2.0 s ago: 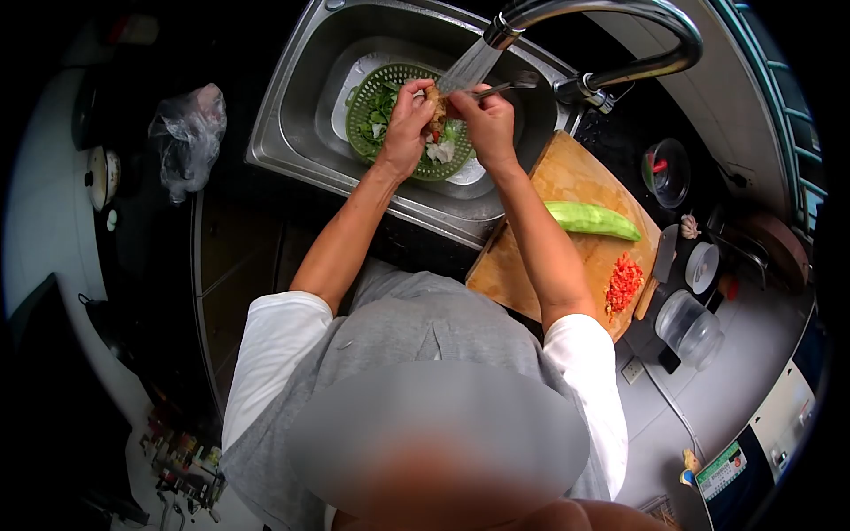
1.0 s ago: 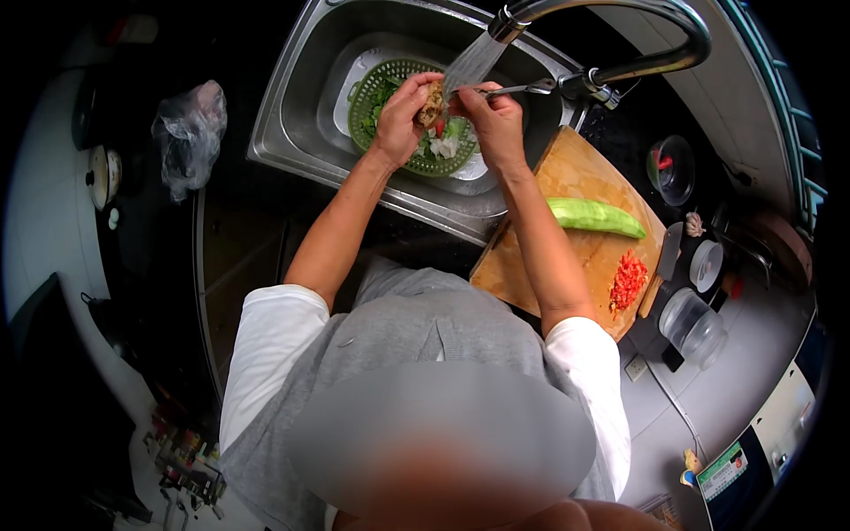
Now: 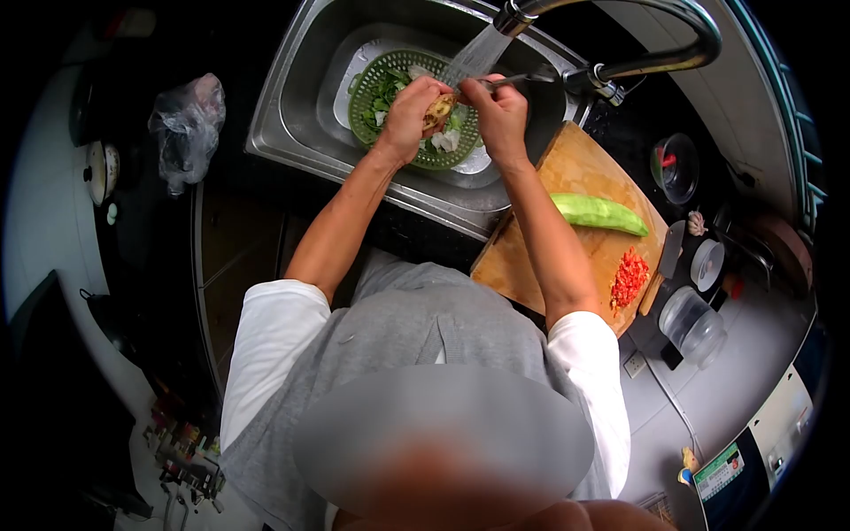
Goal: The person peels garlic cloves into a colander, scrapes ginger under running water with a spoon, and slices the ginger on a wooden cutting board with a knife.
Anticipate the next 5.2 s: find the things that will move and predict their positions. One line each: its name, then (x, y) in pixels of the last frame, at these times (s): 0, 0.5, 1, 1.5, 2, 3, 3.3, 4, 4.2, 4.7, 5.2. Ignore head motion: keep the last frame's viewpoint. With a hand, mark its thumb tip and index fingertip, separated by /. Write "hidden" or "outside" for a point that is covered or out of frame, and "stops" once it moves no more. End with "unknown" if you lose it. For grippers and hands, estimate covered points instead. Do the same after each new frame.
piece of ginger root: (438, 112) (428, 102) (431, 97) (431, 107) (420, 106) (427, 108) (429, 104) (424, 101) (417, 106) (424, 119) (433, 117)
metal spoon: (506, 81) (506, 85) (472, 85) (490, 85) (496, 99) (490, 92) (486, 93) (493, 103) (477, 110) (464, 113) (507, 95)
left hand: (432, 85)/(447, 93) (419, 80)/(436, 85) (422, 85)/(431, 86) (418, 85)/(432, 91) (430, 122)/(431, 96) (443, 117)/(438, 100) (444, 115)/(438, 97) (428, 115)/(429, 93) (401, 87)/(416, 83) (413, 88)/(425, 95) (417, 94)/(430, 90)
right hand: (458, 89)/(460, 91) (452, 92)/(452, 89) (436, 103)/(443, 98) (447, 93)/(448, 92) (458, 104)/(458, 102) (450, 98)/(453, 97) (444, 106)/(448, 103) (446, 114)/(446, 108) (438, 119)/(439, 111) (437, 117)/(440, 107) (466, 97)/(470, 98)

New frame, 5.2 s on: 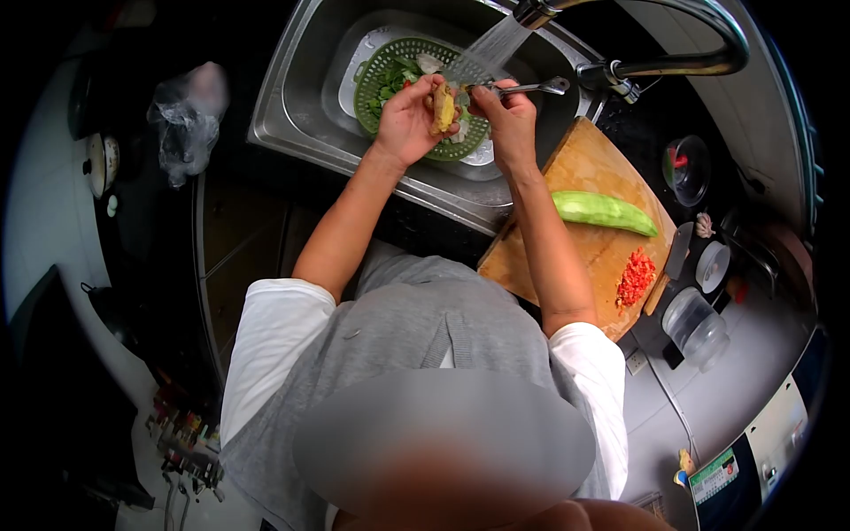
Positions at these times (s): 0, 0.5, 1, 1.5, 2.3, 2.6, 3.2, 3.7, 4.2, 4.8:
piece of ginger root: (445, 109) (438, 104) (438, 106) (441, 99) (444, 105) (436, 112) (437, 124) (445, 112) (439, 111) (435, 95)
metal spoon: (522, 89) (503, 84) (475, 101) (471, 95) (498, 94) (520, 100) (521, 105) (521, 101) (504, 89) (533, 80)
left hand: (428, 85)/(441, 81) (445, 116)/(451, 83) (452, 119)/(460, 82) (454, 113)/(457, 76) (450, 112)/(454, 71) (447, 127)/(447, 86) (444, 138)/(446, 85) (441, 125)/(460, 83) (437, 121)/(461, 89) (438, 107)/(442, 85)
right hand: (479, 89)/(483, 90) (463, 95)/(460, 85) (447, 105)/(451, 96) (450, 96)/(456, 98) (456, 109)/(457, 106) (468, 109)/(466, 106) (479, 106)/(476, 105) (479, 102)/(473, 100) (460, 92)/(463, 93) (474, 73)/(470, 76)

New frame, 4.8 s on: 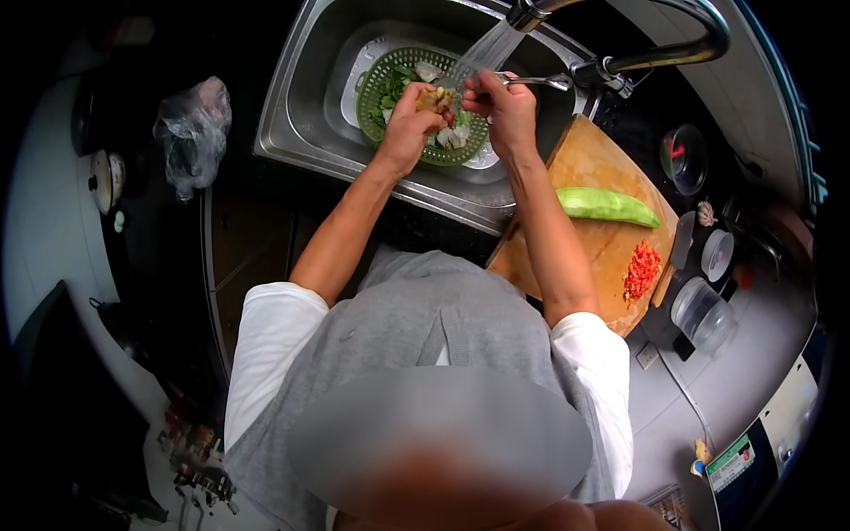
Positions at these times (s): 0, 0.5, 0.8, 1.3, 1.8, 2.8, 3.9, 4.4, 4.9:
piece of ginger root: (436, 101) (450, 107) (450, 110) (433, 93) (442, 108) (439, 106) (445, 104) stops
metal spoon: (529, 81) (522, 95) (511, 94) (516, 75) (468, 75) (490, 88) (525, 88) stops
left hand: (439, 112)/(441, 91) (438, 99)/(449, 88) (439, 97)/(450, 92) (418, 71)/(437, 73) (434, 82)/(458, 95) (439, 89)/(455, 102) (438, 85)/(468, 81) (458, 125)/(460, 87) (462, 127)/(461, 81)
right hand: (472, 78)/(468, 81) (494, 74)/(473, 78) (470, 79)/(457, 92) (470, 90)/(471, 103) (454, 90)/(463, 95) (457, 99)/(463, 98) (486, 86)/(476, 88) (481, 90)/(477, 91) (472, 96)/(472, 95)

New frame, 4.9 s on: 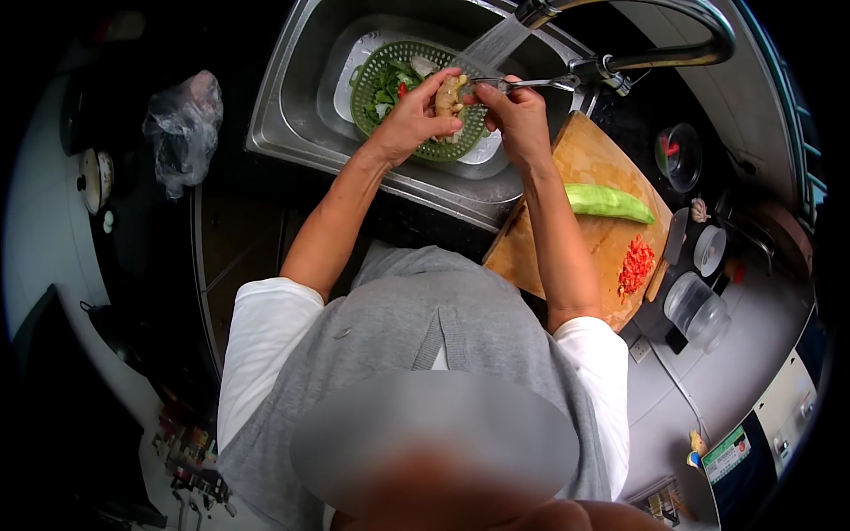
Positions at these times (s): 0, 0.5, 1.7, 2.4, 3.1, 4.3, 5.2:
metal spoon: (527, 84) (522, 100) (493, 97) (498, 90) (496, 93) (517, 91) (516, 94)
left hand: (463, 123)/(462, 76) (453, 105)/(442, 70) (447, 115)/(447, 94) (435, 77)/(458, 77) (439, 67)/(461, 76) (423, 72)/(436, 71) (428, 85)/(432, 75)
right hand: (474, 91)/(474, 90) (485, 88)/(478, 97) (461, 98)/(466, 114) (464, 110)/(461, 99) (456, 109)/(456, 99) (475, 85)/(467, 92) (482, 90)/(477, 94)

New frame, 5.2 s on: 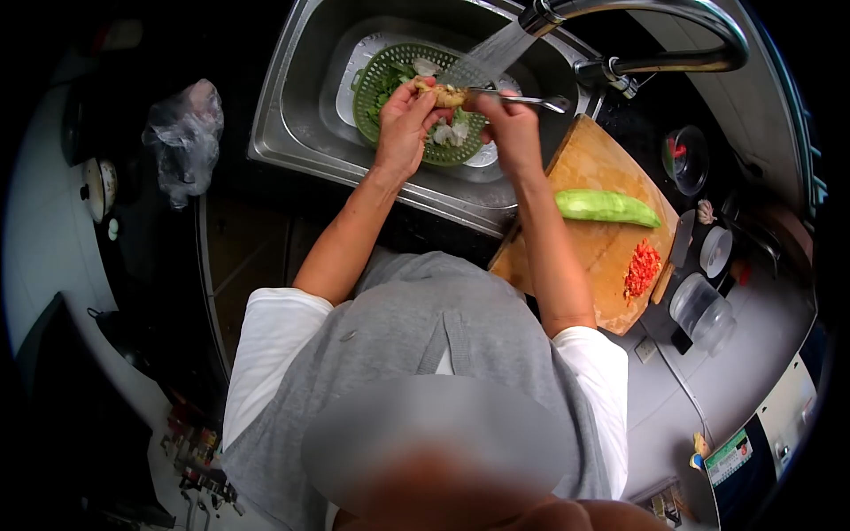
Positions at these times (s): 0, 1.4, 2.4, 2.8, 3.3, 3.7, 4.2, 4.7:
piece of ginger root: (444, 94) (460, 101) (437, 101) (448, 103) (447, 103) (447, 103) (445, 113) (449, 102)
metal spoon: (521, 100) (525, 91) (515, 101) (488, 115) (497, 103) (498, 99) (504, 91) (521, 94)
left hand: (431, 92)/(434, 82) (440, 117)/(455, 109) (428, 90)/(439, 69) (442, 90)/(456, 72) (440, 89)/(453, 70) (438, 89)/(452, 78) (440, 100)/(457, 90) (446, 115)/(445, 90)
right hand: (486, 97)/(480, 100) (488, 96)/(485, 103) (471, 110)/(470, 108) (454, 116)/(461, 107) (462, 107)/(463, 105) (461, 104)/(463, 102) (467, 99)/(467, 104) (483, 92)/(475, 99)

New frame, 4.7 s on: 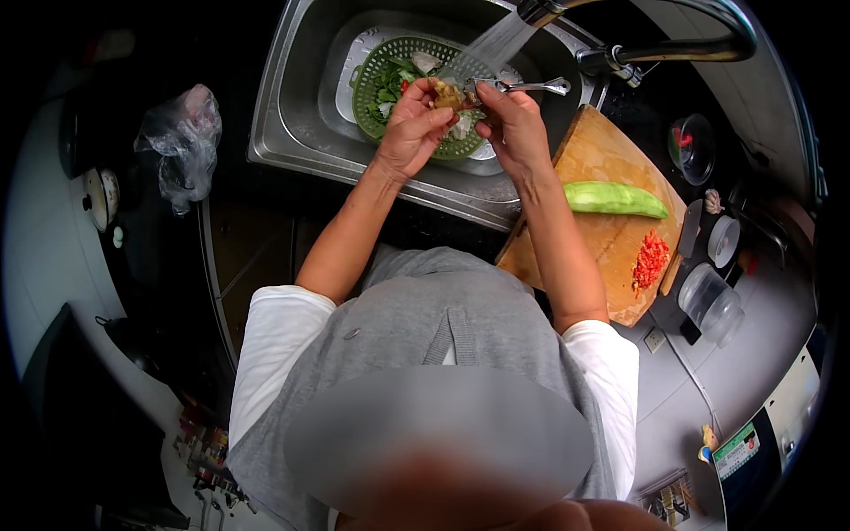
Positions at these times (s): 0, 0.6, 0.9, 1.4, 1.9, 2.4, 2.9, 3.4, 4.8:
left hand: (446, 110)/(444, 84) (446, 108)/(437, 88) (447, 106)/(437, 87) (438, 102)/(434, 84) (440, 106)/(440, 94) (442, 107)/(441, 85) (444, 102)/(450, 77) (456, 104)/(448, 72) (473, 109)/(475, 78)
right hand: (483, 85)/(475, 93) (472, 84)/(465, 92) (465, 95)/(462, 101) (470, 97)/(463, 98) (467, 101)/(461, 100) (471, 95)/(470, 101) (468, 89)/(468, 96) (469, 85)/(463, 85) (471, 92)/(470, 88)

